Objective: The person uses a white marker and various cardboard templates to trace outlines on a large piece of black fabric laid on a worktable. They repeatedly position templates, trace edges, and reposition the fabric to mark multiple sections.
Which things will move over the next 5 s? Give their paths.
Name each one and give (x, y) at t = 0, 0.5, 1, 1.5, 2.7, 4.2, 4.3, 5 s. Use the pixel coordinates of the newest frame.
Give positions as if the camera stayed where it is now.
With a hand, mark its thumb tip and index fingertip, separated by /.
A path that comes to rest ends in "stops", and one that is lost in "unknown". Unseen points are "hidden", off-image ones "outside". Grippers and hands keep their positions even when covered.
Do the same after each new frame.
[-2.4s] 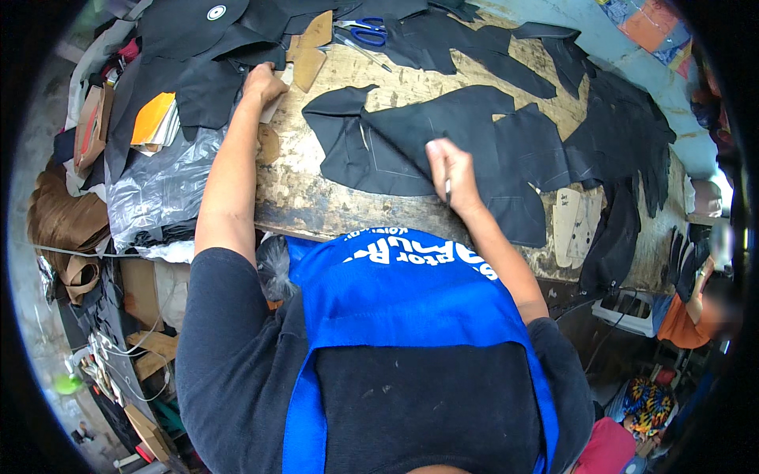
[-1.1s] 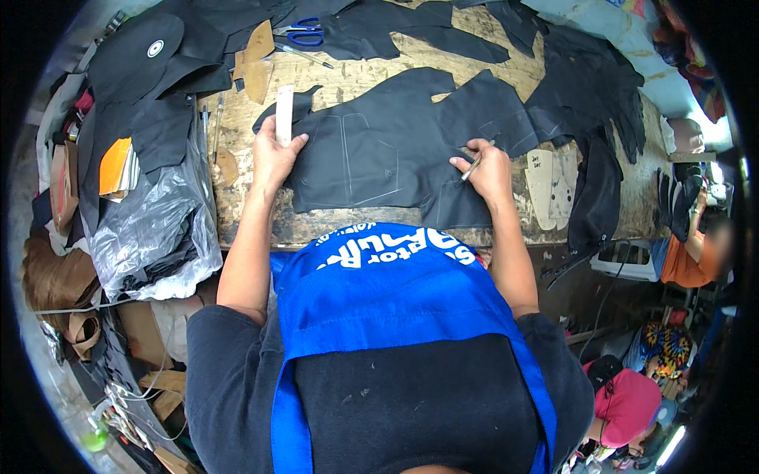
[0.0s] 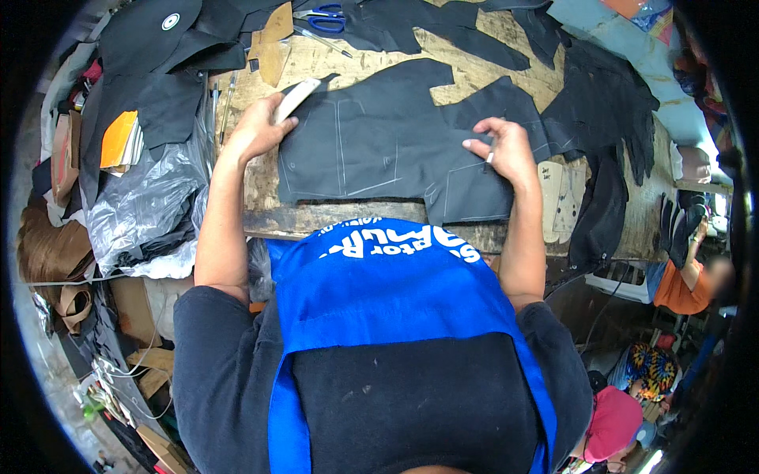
white marker pen: (492, 150) (549, 70) (528, 116) (565, 101) (548, 157) (451, 210) (439, 215) (563, 126)
wide black fabric piece: (397, 142) (405, 58) (382, 48) stops
long black fabric piece: (327, 146) (327, 146) (406, 137) (412, 104) (366, 139) (376, 151) stops
beige cardboard strip template: (294, 100) (282, 100) (270, 101) (207, 71) (128, 80) (389, 188) (397, 195) (509, 97)
left hand: (294, 122)/(286, 106) (270, 6)/(255, 1) (297, 121)/(262, 117) (241, 95)/(235, 89) (153, 84)/(143, 86) (371, 197)/(365, 174) (391, 214)/(391, 188) (358, 425)/(387, 437)
right hand: (469, 147)/(480, 132) (523, 51)/(531, 40) (515, 118)/(543, 102) (550, 88)/(559, 90) (535, 158)/(550, 163) (438, 190)/(442, 161) (413, 203)/(414, 171) (553, 112)/(559, 113)

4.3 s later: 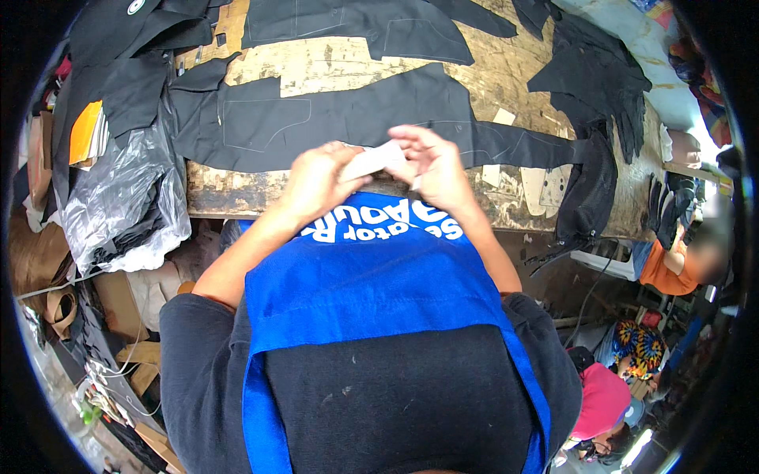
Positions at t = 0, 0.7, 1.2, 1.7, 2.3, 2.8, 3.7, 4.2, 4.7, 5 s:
white marker pen: (417, 181) (551, 92) (343, 132) (290, 110) (316, 96) (459, 119) (485, 101) (506, 101) (601, 118) (554, 93)
long black fabric piece: (350, 116) (350, 116) (309, 117) (361, 105) (412, 104) (345, 120) (349, 92) (343, 81) (376, 27) (368, 69)
beige cardboard strip template: (371, 160) (495, 58) stops
small brown cardboard template: (199, 122) (199, 122) (199, 122) (199, 122) (206, 113) (136, 142) (198, 114) (170, 99) (118, 61) (181, 81)
left hand: (367, 180)/(365, 153) (327, 428)/(354, 450) outside (223, 174)/(220, 166) (214, 125)/(201, 116) (160, 138)/(165, 141) (214, 118)/(206, 116) (191, 108)/(192, 107) (147, 71)/(148, 61) (203, 96)/(199, 95)
right hand: (390, 168)/(390, 134) (540, 77)/(547, 80) (323, 121)/(329, 99) (274, 84)/(279, 74) (290, 68)/(299, 46) (435, 111)/(461, 93) (468, 90)/(476, 77) (493, 82)/(502, 70) (584, 81)/(600, 72) (534, 75)/(546, 61)

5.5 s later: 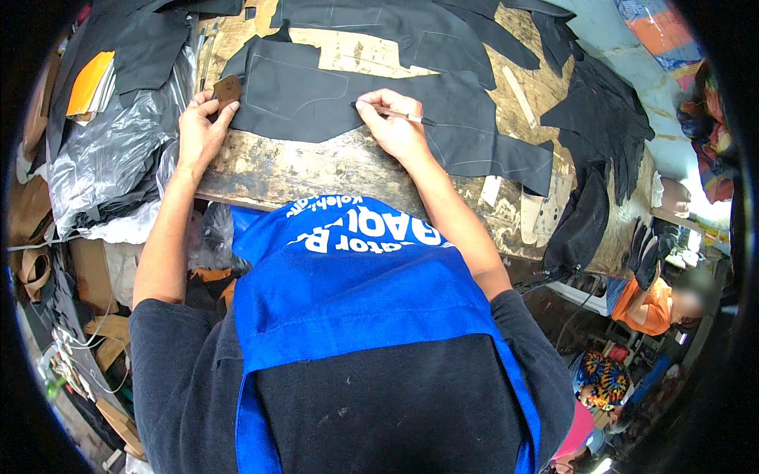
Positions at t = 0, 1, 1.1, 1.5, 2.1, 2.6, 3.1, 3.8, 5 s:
white marker pen: (401, 115) (487, 123) (488, 140) (480, 142) (441, 149) (477, 96) (491, 107) (388, 93) (438, 112)
small brown cardboard template: (226, 91) (200, 94) (193, 95) (189, 84) (378, 120) (381, 111) (385, 105) (378, 106) (397, 103)
left hand: (233, 107)/(227, 99) (210, 103)/(203, 102) (204, 99)/(198, 96) (200, 93)/(186, 91) (388, 153)/(379, 153) (399, 182)/(402, 141) (410, 182)/(402, 126) (410, 182)/(400, 130) (393, 102)/(398, 83)
right hand: (359, 103)/(361, 103) (464, 93)/(460, 93) (472, 102)/(467, 97) (468, 106)/(464, 100) (387, 134)/(395, 111) (440, 77)/(438, 64) (450, 89)/(446, 81) (364, 110)/(367, 111) (406, 116)/(410, 117)

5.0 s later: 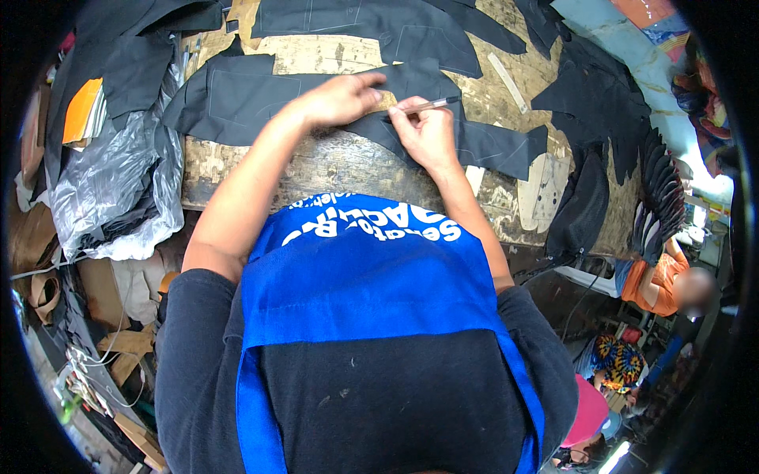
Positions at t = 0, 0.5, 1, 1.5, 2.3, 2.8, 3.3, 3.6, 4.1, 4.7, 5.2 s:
white marker pen: (425, 105) (408, 102) (402, 98) (439, 102) (473, 127) (556, 126) (423, 123) (424, 123) (422, 123) (413, 121) (415, 122)
long black fabric piece: (362, 124) (362, 124) (362, 124) (362, 124) (338, 101) (434, 114) (458, 117) (463, 117) (465, 116) (463, 112) (397, 115)
small brown cardboard template: (382, 101) (362, 110) (333, 167) (325, 158) (212, 107) (219, 118) (327, 99) (362, 76) (335, 73) (347, 82) (259, 86)
left hand: (379, 99)/(383, 80) (373, 81)/(373, 68) (341, 175)/(351, 145) (321, 169)/(322, 139) (219, 114)/(211, 119) (225, 120)/(222, 127) (330, 87)/(338, 104) (368, 68)/(374, 75) (323, 55)/(334, 56) (351, 91)/(338, 98) (266, 95)/(257, 94)
right hand: (392, 112)/(397, 113) (382, 104)/(383, 106) (374, 96)/(377, 99) (406, 95)/(404, 94) (443, 123)/(474, 110) (553, 120)/(560, 111) (403, 115)/(418, 102) (408, 113)/(423, 102) (401, 115)/(422, 99) (381, 131)/(411, 100) (383, 141)/(407, 99)

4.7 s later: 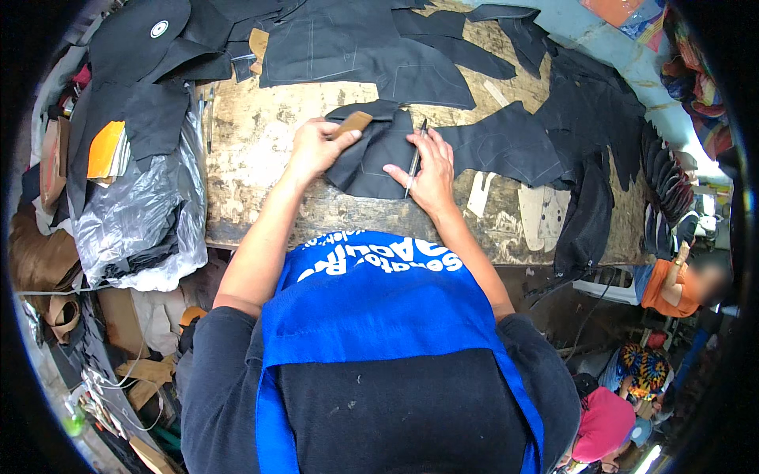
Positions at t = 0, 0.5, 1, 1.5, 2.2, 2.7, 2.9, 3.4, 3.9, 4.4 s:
white marker pen: (415, 158) (417, 159) (346, 164) (323, 94) (382, 151) (368, 168) (367, 168) (428, 175) (422, 174) (420, 174)
long black fabric piece: (460, 145) (400, 154) (415, 154) (388, 163) (417, 155) (417, 155) (417, 155) (423, 136) stops
small brown cardboard template: (351, 126) (271, 132) (316, 165) (337, 220) (308, 137) (342, 158) (342, 162) (403, 160) stops
left hand: (355, 134)/(344, 141) (278, 141)/(270, 140) (319, 179)/(320, 176) (339, 230)/(335, 219) (302, 124)/(320, 125) (313, 166)/(297, 115) (304, 179)/(294, 108) (297, 130)/(284, 111) (299, 117)/(287, 105) (312, 131)/(289, 109)
right hand: (386, 169)/(411, 138) (389, 179)/(408, 137) (326, 155)/(317, 142) (303, 109)/(313, 70) (336, 140)/(346, 116) (340, 169)/(352, 135) (339, 171)/(352, 136) (399, 167)/(416, 140) (396, 167)/(410, 143) (396, 170)/(409, 149)

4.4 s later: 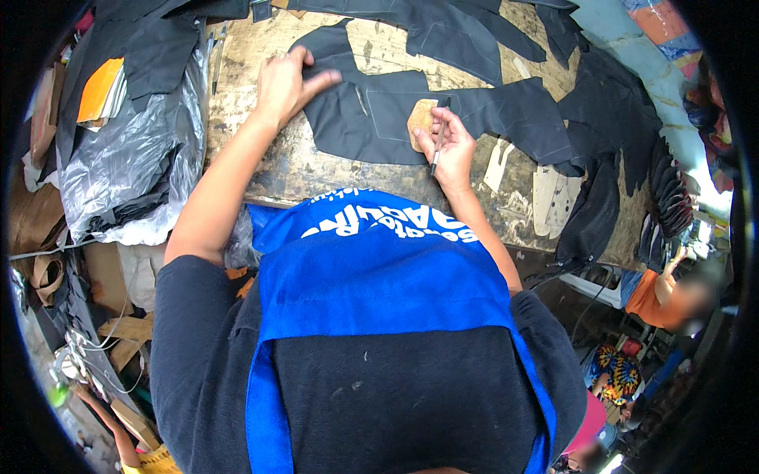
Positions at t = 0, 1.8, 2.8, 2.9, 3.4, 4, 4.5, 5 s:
white marker pen: (439, 140) (357, 56) (329, 21) (323, 22) (309, 20) (338, 2) (353, 22) (343, 25)
small brown cardboard template: (421, 123) (320, 52) (308, 53) (306, 55) (305, 55) (311, 51) (318, 47) (310, 51)
left hand: (329, 81)/(307, 55) (333, 88)/(328, 51) (359, 86)/(338, 58) (360, 86)/(340, 60) (367, 76)/(353, 52) (361, 79)/(335, 50) (360, 78)/(333, 48) (318, 79)/(307, 17)
right hand: (414, 132)/(430, 113) (341, 48)/(347, 39) (305, 40)/(309, 40) (299, 45)/(307, 44) (294, 45)/(300, 42) (316, 20)/(324, 21) (338, 28)/(343, 26) (314, 42)/(320, 46)

